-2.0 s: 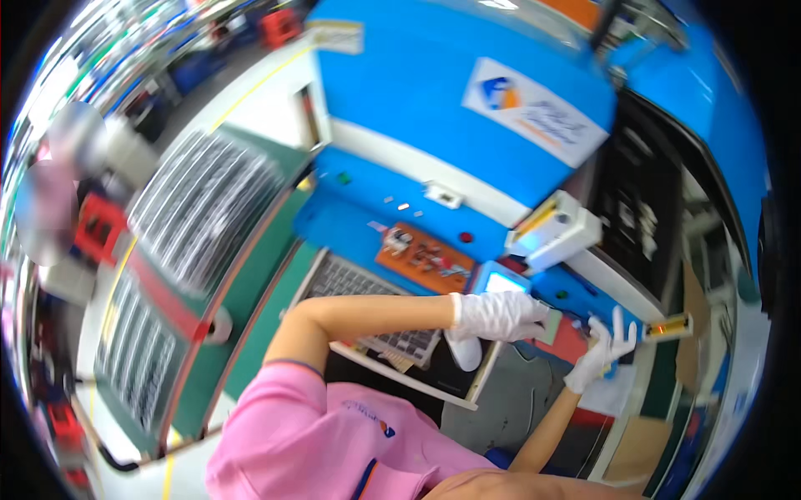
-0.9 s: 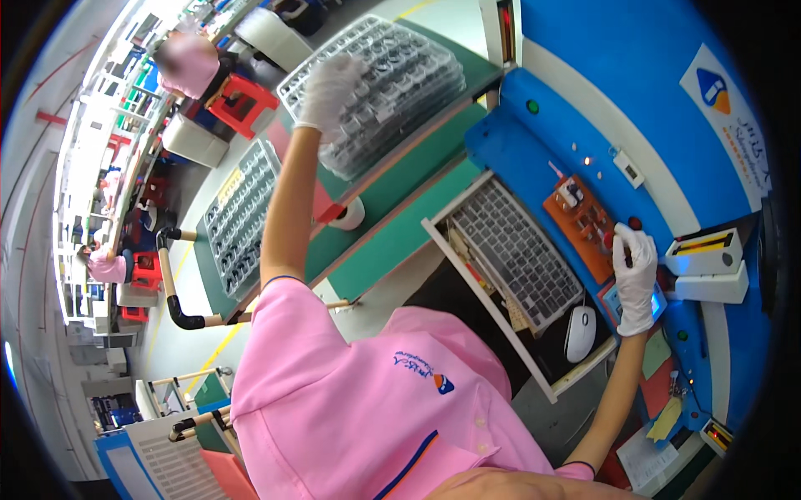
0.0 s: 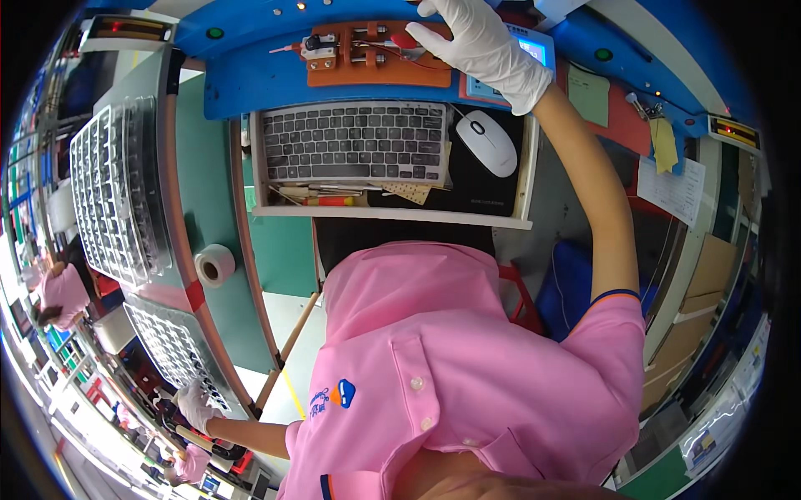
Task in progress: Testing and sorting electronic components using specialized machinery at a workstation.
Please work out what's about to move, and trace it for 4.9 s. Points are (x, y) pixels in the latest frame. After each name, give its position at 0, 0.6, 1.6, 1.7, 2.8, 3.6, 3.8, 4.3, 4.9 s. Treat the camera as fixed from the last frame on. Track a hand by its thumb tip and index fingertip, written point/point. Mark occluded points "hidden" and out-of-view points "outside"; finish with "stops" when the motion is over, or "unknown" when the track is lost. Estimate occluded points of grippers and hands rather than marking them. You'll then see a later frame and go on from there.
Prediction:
small black component: (319, 45) (319, 45) (315, 39) (319, 32) outside outside outside hidden hidden
small black component: hidden hidden (296, 50) (299, 43) (320, 47) stops
small black component: hidden hidden hidden hidden hidden hidden hidden outside (199, 51)
left hand: (190, 378)/(192, 384) (196, 381)/(189, 379) (301, 56)/(292, 41) (314, 46)/(303, 33) outside unknown
right hand: (419, 25)/outside (407, 29)/outside (325, 47)/(310, 37) (329, 45)/(319, 35) outside unknown

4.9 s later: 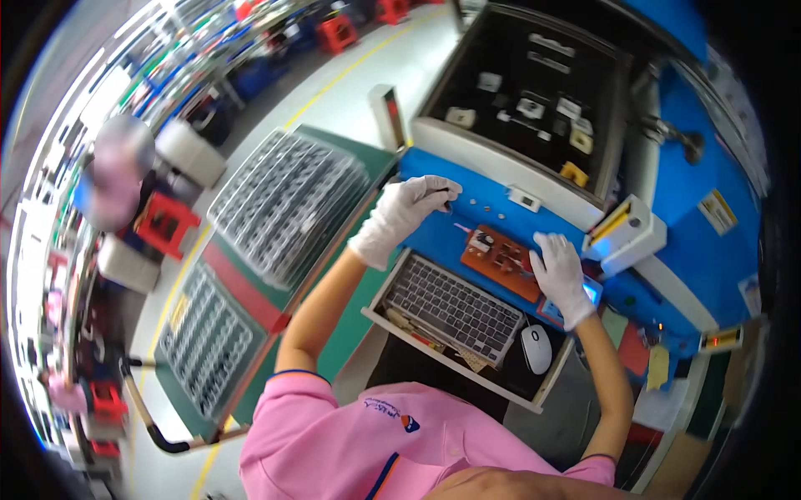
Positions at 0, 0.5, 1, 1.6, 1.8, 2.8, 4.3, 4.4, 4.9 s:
red-handled toggle clamp lever: (526, 264) (526, 264) (530, 264) (527, 263) (527, 263) hidden (552, 278) (537, 270) (522, 265)
small black component: (482, 240) (482, 240) (482, 240) (482, 240) (482, 240) (482, 240) (551, 271) (536, 262) (651, 233)
small black component: (447, 200) (269, 188) (278, 198) hidden hidden hidden hidden hidden hidden
left hand: (445, 197)/(454, 191) (273, 189)/(269, 193) (276, 194)/(269, 197) (211, 223)/(217, 220) (163, 320)/(161, 320) (161, 339)/(155, 337) (480, 243)/(486, 229) (479, 245)/(484, 232) (637, 323)/(668, 318)
right hand: (534, 253)/(538, 240) (526, 264)/(528, 256) (527, 258)/(531, 253) (523, 260)/(531, 217) (525, 260)/(533, 218) (513, 252)/(511, 240) (551, 275)/(550, 262) (535, 268)/(534, 256) (650, 239)/(653, 226)

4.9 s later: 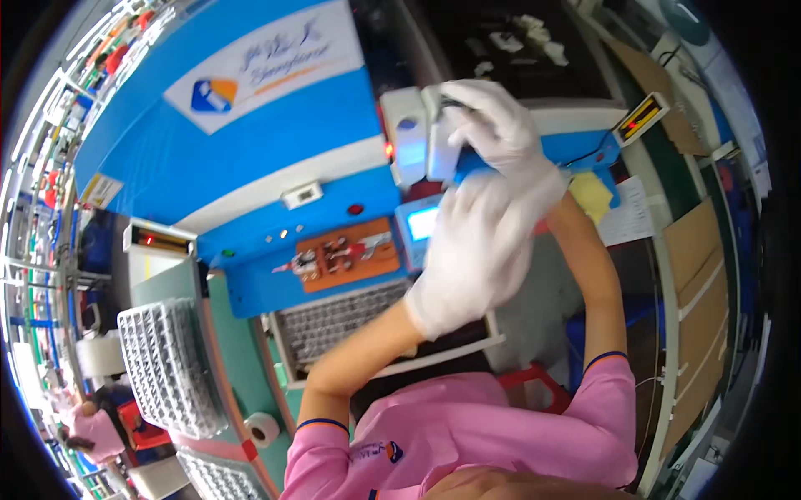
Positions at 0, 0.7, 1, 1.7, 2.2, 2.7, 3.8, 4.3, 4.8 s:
small black component: (448, 107) (514, 34) (511, 33) (506, 38) (502, 42) hidden hidden hidden hidden
small black component: hidden hidden (496, 35) hidden hidden (488, 251) (162, 373) hidden hidden
left hand: (511, 220)/(547, 190) (500, 48)/(496, 31) (497, 44)/(502, 36) (466, 226)/(468, 205) (470, 209)/(481, 189) (483, 268)/(478, 255) (158, 373)/(155, 373) outside outside
right hand: (454, 112)/(445, 97) (508, 35)/(510, 30) (510, 34)/(510, 28) (503, 40)/(499, 19) (578, 155)/(602, 143) (598, 175)/(620, 159) (496, 234)/(494, 209) (379, 291)/(355, 291) (327, 282)/(308, 273)

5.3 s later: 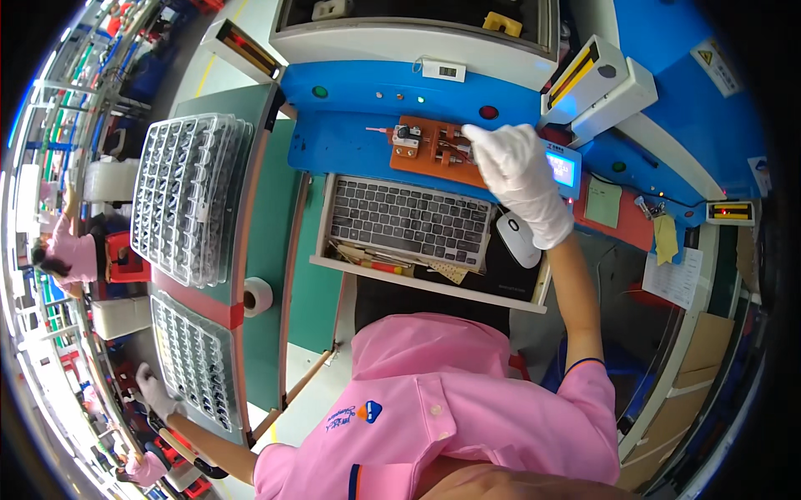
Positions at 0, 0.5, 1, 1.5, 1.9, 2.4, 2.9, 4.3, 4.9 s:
red-handled toggle clamp lever: (488, 152) (520, 151) (513, 153) (506, 155) (472, 150) stops
small black component: hidden hidden hidden hidden outside outside hidden (310, 99) (164, 221)
small black component: (405, 134) (402, 130) (445, 111) (500, 140) (479, 59) outside outside outside hidden
small black component: hidden (323, 202) (410, 124) (411, 132) stops
left hand: (148, 374)/(140, 359) (317, 212)/(324, 195) (415, 128)/(410, 113) (415, 136)/(415, 120) (375, 64)/(382, 38) outside outside (319, 107)/(314, 77) (167, 218)/(164, 222)
right hand: (478, 148)/(467, 132) (412, 129)/(399, 116) (450, 117)/(442, 95) (503, 148)/(500, 130) (490, 62)/(478, 46) outside outside (486, 150)/(480, 120) (480, 145)/(483, 142)

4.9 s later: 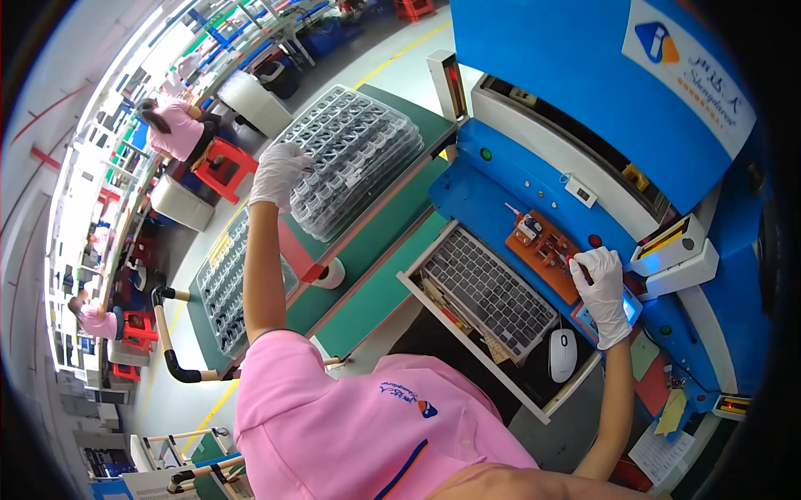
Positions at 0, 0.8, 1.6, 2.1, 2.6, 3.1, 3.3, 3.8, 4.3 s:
red-handled toggle clamp lever: (569, 262) (564, 255) (583, 273) (599, 281) (599, 281) (599, 281) (599, 281) (599, 285) (563, 262)
small black component: (528, 226) (528, 226) (528, 226) (524, 223) (522, 220) (521, 219) (527, 218) (604, 266) (564, 250)
small black component: hidden hidden hidden hidden hidden (285, 202) (485, 220) (531, 222) (531, 223)
left hand: (308, 162)/(302, 162) (197, 278)/(196, 280) (207, 298)/(200, 293) (205, 287)/(203, 285) (199, 282)/(198, 277) (279, 215)/(288, 192) (489, 228)/(494, 219) (532, 226)/(537, 213) (532, 226)/(538, 216)
right hand: (575, 263)/(579, 262) (563, 260)/(562, 243) (579, 269)/(581, 257) (522, 235)/(525, 221) (522, 232)/(526, 216) (519, 227)/(522, 219) (528, 228)/(528, 219) (595, 273)/(606, 255) (558, 256)/(565, 240)

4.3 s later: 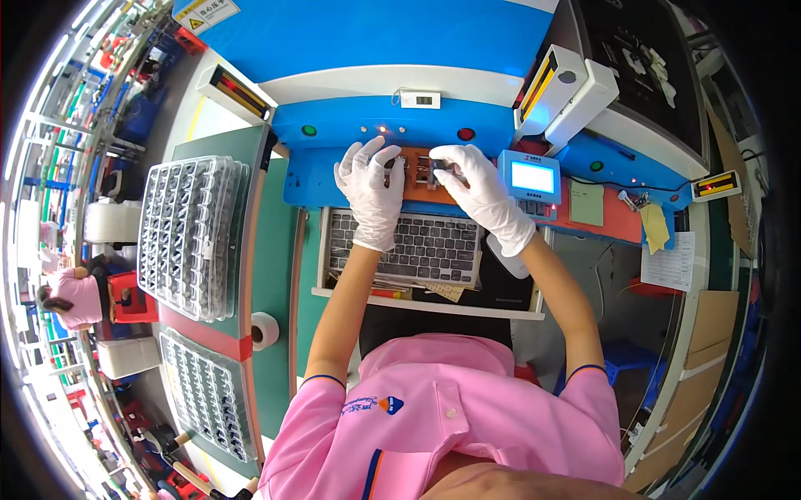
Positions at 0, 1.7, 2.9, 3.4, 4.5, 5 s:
red-handled toggle clamp lever: (448, 175) (453, 172) (453, 172) (453, 172) (472, 174) (494, 174)
small black component: hidden hidden (581, 182) hidden (467, 271) (419, 241)
small black component: (441, 164) (655, 60) (634, 60) (632, 62) hidden hidden
left hand: (397, 163)/(395, 150) (648, 73)/(637, 39) (566, 202)/(574, 191) (565, 199)/(579, 179) (465, 269)/(470, 253) (421, 247)/(422, 232)
right hand: (440, 173)/(435, 155) (654, 64)/(655, 53) (628, 62)/(625, 51) (689, 135)/(711, 133) (502, 195)/(495, 173) (485, 161)/(479, 143)

